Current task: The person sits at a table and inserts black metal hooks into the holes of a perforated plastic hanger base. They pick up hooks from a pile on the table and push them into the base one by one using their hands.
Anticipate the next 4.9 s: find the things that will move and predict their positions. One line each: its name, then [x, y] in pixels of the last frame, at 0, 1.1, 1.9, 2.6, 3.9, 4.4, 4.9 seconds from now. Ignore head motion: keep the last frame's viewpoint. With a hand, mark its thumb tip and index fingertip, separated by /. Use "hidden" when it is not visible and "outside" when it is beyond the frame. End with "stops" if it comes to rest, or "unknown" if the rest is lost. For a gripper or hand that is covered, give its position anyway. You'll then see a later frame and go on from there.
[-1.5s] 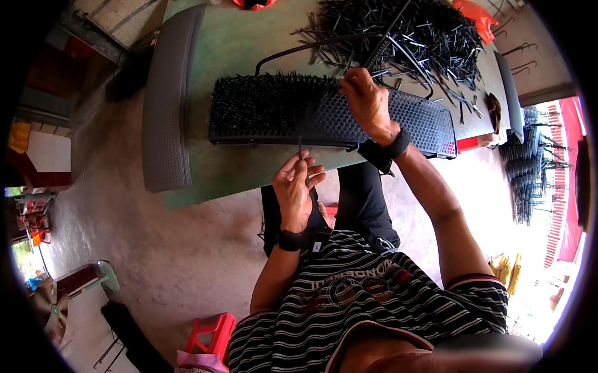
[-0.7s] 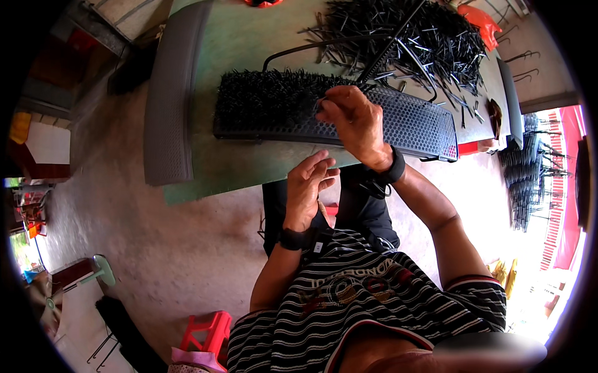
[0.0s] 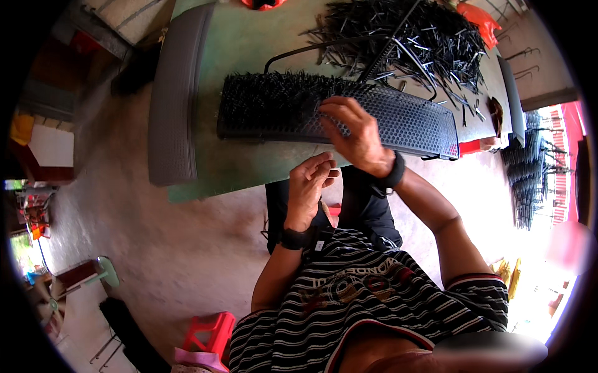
black perforated base with metal frame: [337, 112] [361, 116] [357, 116] [355, 117] [348, 118] stops
left hand: [327, 163]/[330, 155] [352, 145]/[362, 123] [349, 149]/[356, 126] [349, 151]/[356, 126] [359, 146]/[363, 121] [437, 131]/[440, 113] [470, 130]/[476, 120]
right hand: [328, 122]/[325, 109] [435, 151]/[439, 150] [406, 72]/[417, 47] [414, 67]/[414, 57] [439, 83]/[439, 80] [431, 96]/[439, 82] [432, 88]/[437, 78]

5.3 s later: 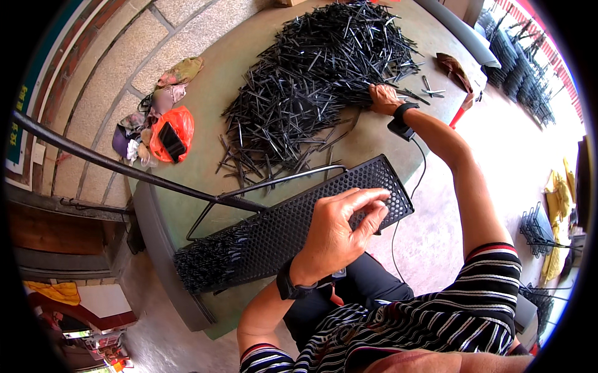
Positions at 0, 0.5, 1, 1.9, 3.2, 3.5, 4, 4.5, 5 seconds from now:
bunch of black metal hooks: hidden [351, 80] [304, 86] [291, 96] [284, 99] [295, 92] [299, 100] [299, 99] [316, 137]
left hand: [385, 210]/[386, 193] [372, 156]/[366, 143] [326, 76]/[325, 75] [271, 85]/[278, 85] [271, 88]/[273, 87] [301, 88]/[302, 89] [287, 87]/[289, 88] [307, 82]/[290, 80] [324, 117]/[326, 103]
right hand: [372, 105]/[373, 94] [364, 77]/[354, 66] [321, 97]/[324, 85] [307, 109]/[290, 81] [341, 82]/[350, 97] [313, 94]/[318, 94] [318, 102]/[326, 86] [331, 120]/[338, 122] [348, 89]/[339, 112]

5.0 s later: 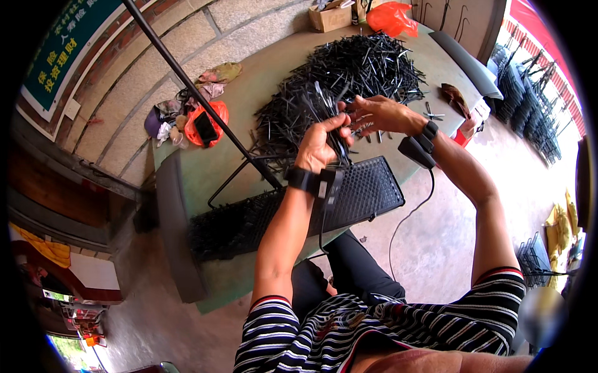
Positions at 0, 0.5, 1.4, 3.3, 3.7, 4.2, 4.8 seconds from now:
bunch of black metal hooks: [333, 129] [308, 241] [228, 269] [264, 268] [258, 267] stops
single black metal hook: hidden hidden hidden [261, 230] [249, 224] hidden hidden
left hand: [340, 115]/[342, 106] [320, 242]/[327, 224] [234, 262]/[226, 260] [277, 268]/[277, 264] [268, 263]/[265, 257] [265, 261]/[262, 257] [264, 261]/[261, 255]
right hand: [359, 97]/[351, 115] [335, 196]/[333, 197] [239, 294]/[226, 257] [258, 216]/[260, 216] [248, 218]/[250, 210] [250, 225]/[251, 220] [249, 223]/[247, 218]

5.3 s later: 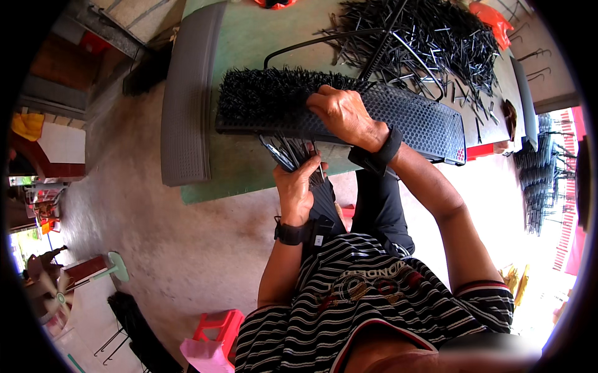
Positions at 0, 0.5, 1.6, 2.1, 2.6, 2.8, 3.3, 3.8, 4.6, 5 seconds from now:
bunch of black metal hooks: [296, 159] [296, 158] [294, 158] [291, 159] [297, 159] [293, 161] [296, 163] [326, 153] [315, 155] [321, 149]
single black metal hook: hidden hidden hidden hidden [311, 122] [306, 114] [301, 114] hidden hidden hidden
single black metal hook: hidden hidden hidden hidden hidden hidden hidden [348, 95] [333, 88] hidden
left hand: [319, 155]/[312, 150] [317, 156]/[312, 149] [314, 158]/[306, 149] [310, 157]/[303, 149] [320, 156]/[313, 150] [318, 160]/[311, 152] [320, 162]/[314, 156] [348, 157]/[343, 147] [335, 155]/[330, 147] [340, 151]/[336, 141]
right hand: [314, 107]/[315, 103] [328, 100]/[329, 90] [322, 103]/[324, 92] [312, 114]/[314, 110] [321, 107]/[321, 94] [312, 110]/[312, 98] [308, 121]/[310, 117] [359, 81]/[358, 76] [340, 86]/[340, 83] [354, 96]/[356, 92]

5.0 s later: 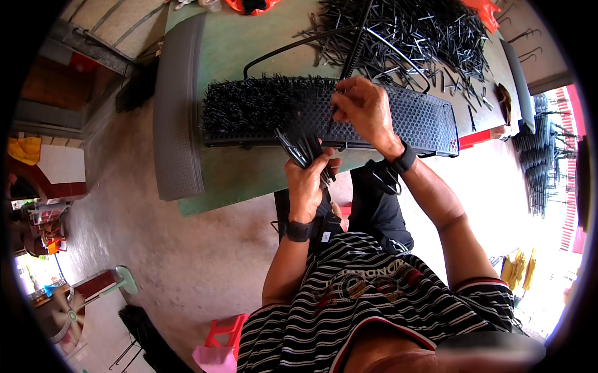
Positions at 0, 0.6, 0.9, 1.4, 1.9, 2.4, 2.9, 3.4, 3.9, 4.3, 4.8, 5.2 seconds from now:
single black metal hook: [332, 112] [310, 95] hidden hidden hidden hidden hidden hidden hidden hidden hidden hidden
single black metal hook: hidden hidden hidden [333, 92] [320, 89] hidden hidden hidden hidden hidden hidden hidden
single black metal hook: hidden hidden hidden hidden hidden [338, 94] [333, 82] [331, 81] hidden hidden hidden hidden
right hand: [335, 98]/[337, 93] [317, 94]/[316, 88] [316, 110]/[319, 103] [340, 82]/[344, 74] [326, 93]/[327, 86] [346, 84]/[349, 78] [337, 74]/[339, 68] [333, 75]/[337, 70] [324, 107]/[330, 108] [347, 77]/[349, 74] [335, 86]/[335, 81] [343, 169]/[333, 163]

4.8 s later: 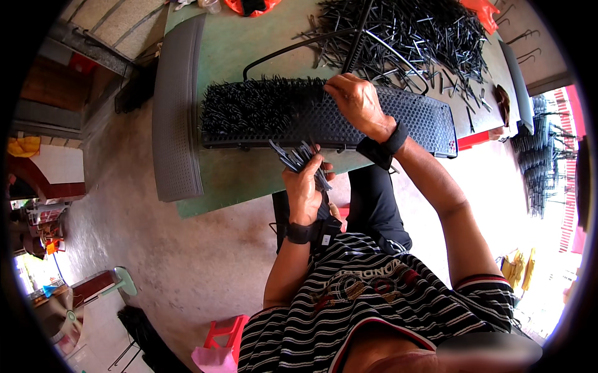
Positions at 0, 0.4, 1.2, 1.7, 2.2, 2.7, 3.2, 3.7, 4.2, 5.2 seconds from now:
bunch of black metal hooks: [301, 160] [302, 158] [301, 161] [304, 159] [299, 161] [299, 161] [297, 163] [296, 162] [310, 164] [314, 156]
single black metal hook: hidden hidden hidden [328, 140] [321, 102] hidden hidden hidden hidden hidden
single black metal hook: hidden hidden hidden hidden hidden [313, 148] [315, 103] hidden hidden hidden
right hand: [333, 88]/[333, 84] [341, 170]/[331, 165] [326, 90]/[324, 84] [327, 117]/[328, 115] [327, 94]/[325, 88] [319, 131]/[321, 126] [322, 95]/[321, 86] [314, 114]/[314, 109] [323, 99]/[329, 88] [305, 127]/[310, 125]

